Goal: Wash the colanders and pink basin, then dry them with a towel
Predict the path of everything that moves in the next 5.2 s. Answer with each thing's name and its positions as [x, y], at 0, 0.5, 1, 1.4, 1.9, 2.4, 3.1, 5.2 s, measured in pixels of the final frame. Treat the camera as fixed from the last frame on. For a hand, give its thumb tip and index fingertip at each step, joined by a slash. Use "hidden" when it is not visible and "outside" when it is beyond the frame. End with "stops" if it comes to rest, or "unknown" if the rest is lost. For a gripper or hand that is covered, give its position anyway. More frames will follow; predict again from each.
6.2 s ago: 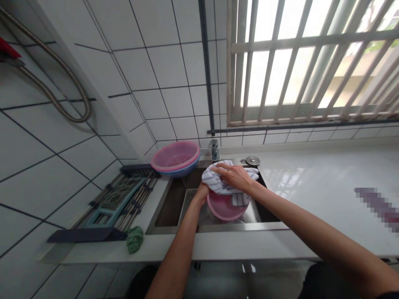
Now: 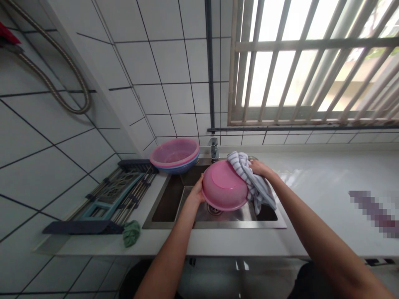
pink plastic basin: [225, 185] [220, 178] [222, 179] [223, 180] [227, 185] [227, 190] [229, 186] [226, 183]
white striped towel: [232, 185] [240, 188] [220, 207] [253, 190] [240, 179] [224, 188] hidden [230, 197]

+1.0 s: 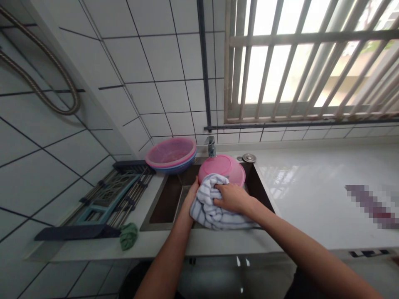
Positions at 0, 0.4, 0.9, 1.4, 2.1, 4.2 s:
pink plastic basin: [219, 178] [221, 179] [224, 184] [224, 188] [227, 184] [223, 181]
white striped towel: [218, 206] [251, 188] [237, 177] [222, 187] hidden [227, 196]
right hand: [215, 200]/[216, 190] [249, 173]/[244, 168] [225, 162]/[225, 156] [213, 167]/[217, 166] unknown

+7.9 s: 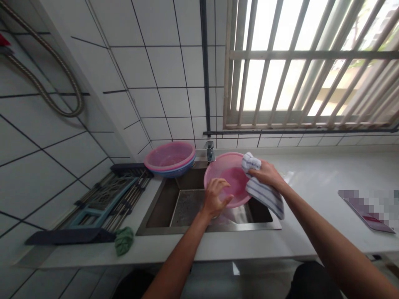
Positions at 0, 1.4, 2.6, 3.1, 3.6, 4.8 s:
pink plastic basin: [229, 179] [236, 188] [242, 190] [273, 160] [276, 166] [280, 168]
white striped towel: hidden [227, 186] [236, 197] [268, 261] hidden [236, 190]
left hand: [231, 195]/[227, 187] [214, 178]/[222, 178] [220, 191]/[220, 183] [268, 176]/[277, 160] [272, 177]/[279, 166] [146, 147]/[145, 147]

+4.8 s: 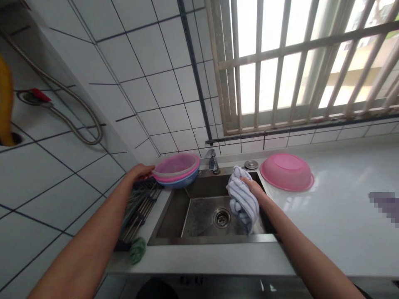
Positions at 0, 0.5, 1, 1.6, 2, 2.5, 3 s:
white striped towel: [242, 198] [258, 184] [277, 169] [223, 192] [225, 198] [222, 209] [224, 192]
clear plastic basin: [176, 165] [166, 173] [231, 209] [227, 196] [237, 203] [233, 199] [241, 200]
left hand: [154, 163]/[152, 163] [145, 186]/[154, 181] [207, 209]/[212, 200] [208, 186]/[212, 184] [217, 188]/[221, 185] [215, 187]/[218, 186] [217, 187]/[220, 184]

